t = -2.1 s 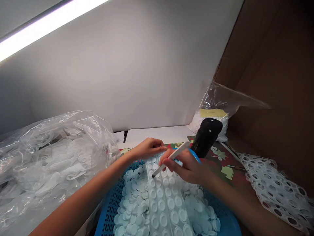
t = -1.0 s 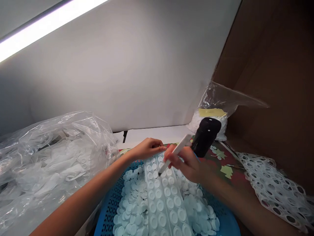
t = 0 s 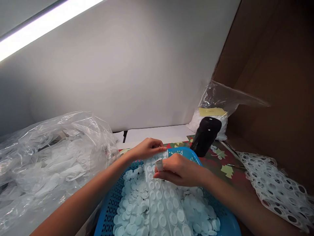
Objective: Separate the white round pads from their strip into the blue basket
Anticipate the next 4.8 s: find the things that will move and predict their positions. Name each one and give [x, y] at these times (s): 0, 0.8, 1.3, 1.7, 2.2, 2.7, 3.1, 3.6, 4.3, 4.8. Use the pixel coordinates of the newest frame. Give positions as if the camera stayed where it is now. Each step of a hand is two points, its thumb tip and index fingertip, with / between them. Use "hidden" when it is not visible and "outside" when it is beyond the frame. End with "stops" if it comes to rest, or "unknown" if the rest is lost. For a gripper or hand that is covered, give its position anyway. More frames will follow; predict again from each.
white craft knife with dark tip: [160, 167] [175, 151] [177, 151] [169, 157] [170, 159] [170, 158] [166, 165] [171, 158] [164, 167] [171, 159]
right hand: [157, 175]/[169, 178] [170, 151]/[171, 162] [172, 149]/[172, 161] [165, 160]/[172, 169] [163, 163]/[174, 170] [165, 158]/[163, 167] [160, 169]/[159, 177] [165, 158]/[164, 170] [158, 173]/[161, 180] [164, 160]/[167, 170]

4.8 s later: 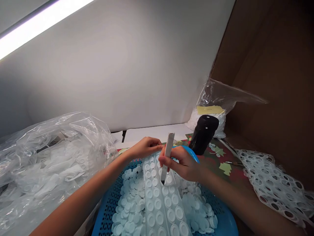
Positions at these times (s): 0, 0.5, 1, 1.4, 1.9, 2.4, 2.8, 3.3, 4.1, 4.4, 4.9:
white craft knife with dark tip: [167, 158] [172, 154] [167, 158] [173, 152] [155, 170] [172, 149] [162, 166] [157, 178] [158, 175] [163, 166] [167, 161]
right hand: [161, 158]/[164, 169] [166, 151]/[168, 164] [160, 162]/[170, 171] [167, 150]/[169, 162] [154, 179]/[170, 179] [167, 147]/[166, 160] [156, 167]/[156, 175] [153, 186]/[158, 190] [154, 181]/[157, 185] [156, 171]/[159, 179] [161, 158]/[165, 169]

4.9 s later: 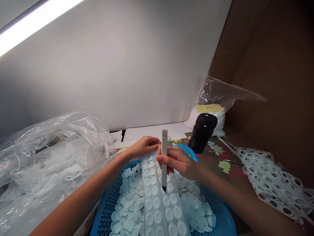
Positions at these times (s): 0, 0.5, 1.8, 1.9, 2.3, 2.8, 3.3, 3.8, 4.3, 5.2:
white craft knife with dark tip: [164, 160] [152, 172] [156, 170] [153, 174] [168, 157] [166, 159] [164, 165] [164, 159] [166, 158] [156, 167]
right hand: [158, 157]/[163, 168] [152, 183]/[161, 185] [152, 183]/[160, 185] [152, 189]/[163, 188] [160, 152]/[165, 163] [158, 156]/[164, 166] [156, 162]/[163, 170] [157, 157]/[165, 166] [160, 157]/[166, 166] [153, 176]/[168, 179]

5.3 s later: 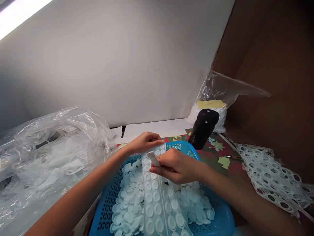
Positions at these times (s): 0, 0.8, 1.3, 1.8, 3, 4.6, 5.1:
white craft knife with dark tip: [156, 163] [166, 156] [171, 164] [176, 166] [169, 173] [184, 147] [165, 171]
right hand: [153, 172]/[168, 174] [159, 155]/[166, 165] [163, 179]/[170, 177] [166, 187]/[176, 180] [163, 188]/[176, 186] [166, 163]/[174, 168] [155, 196]/[165, 191]

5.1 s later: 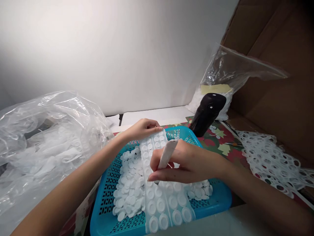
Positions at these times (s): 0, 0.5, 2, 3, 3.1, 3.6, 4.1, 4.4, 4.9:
white craft knife with dark tip: [165, 159] [171, 154] [169, 156] [165, 164] [165, 161] [147, 191] [168, 155] [162, 162] [157, 170]
right hand: [153, 185]/[164, 179] [154, 170]/[165, 175] [153, 175]/[161, 180] [152, 188]/[160, 187] [153, 181]/[161, 183] [151, 208]/[161, 202] [157, 167]/[172, 174] [155, 182]/[169, 183] [154, 194]/[171, 189]

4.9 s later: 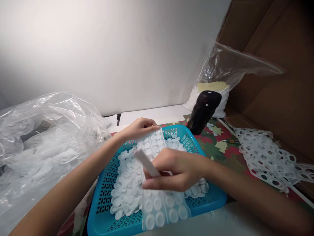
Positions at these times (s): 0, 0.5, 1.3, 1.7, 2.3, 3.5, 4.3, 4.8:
white craft knife with dark tip: [151, 168] [173, 146] [154, 175] [170, 156] [163, 169] [164, 167] [164, 167] [162, 177]
right hand: [148, 192]/[166, 187] [158, 141]/[172, 159] [147, 193]/[169, 184] [152, 150]/[171, 163] [147, 186]/[171, 176] [146, 185]/[167, 178] [146, 184]/[161, 181] [143, 204]/[168, 190]

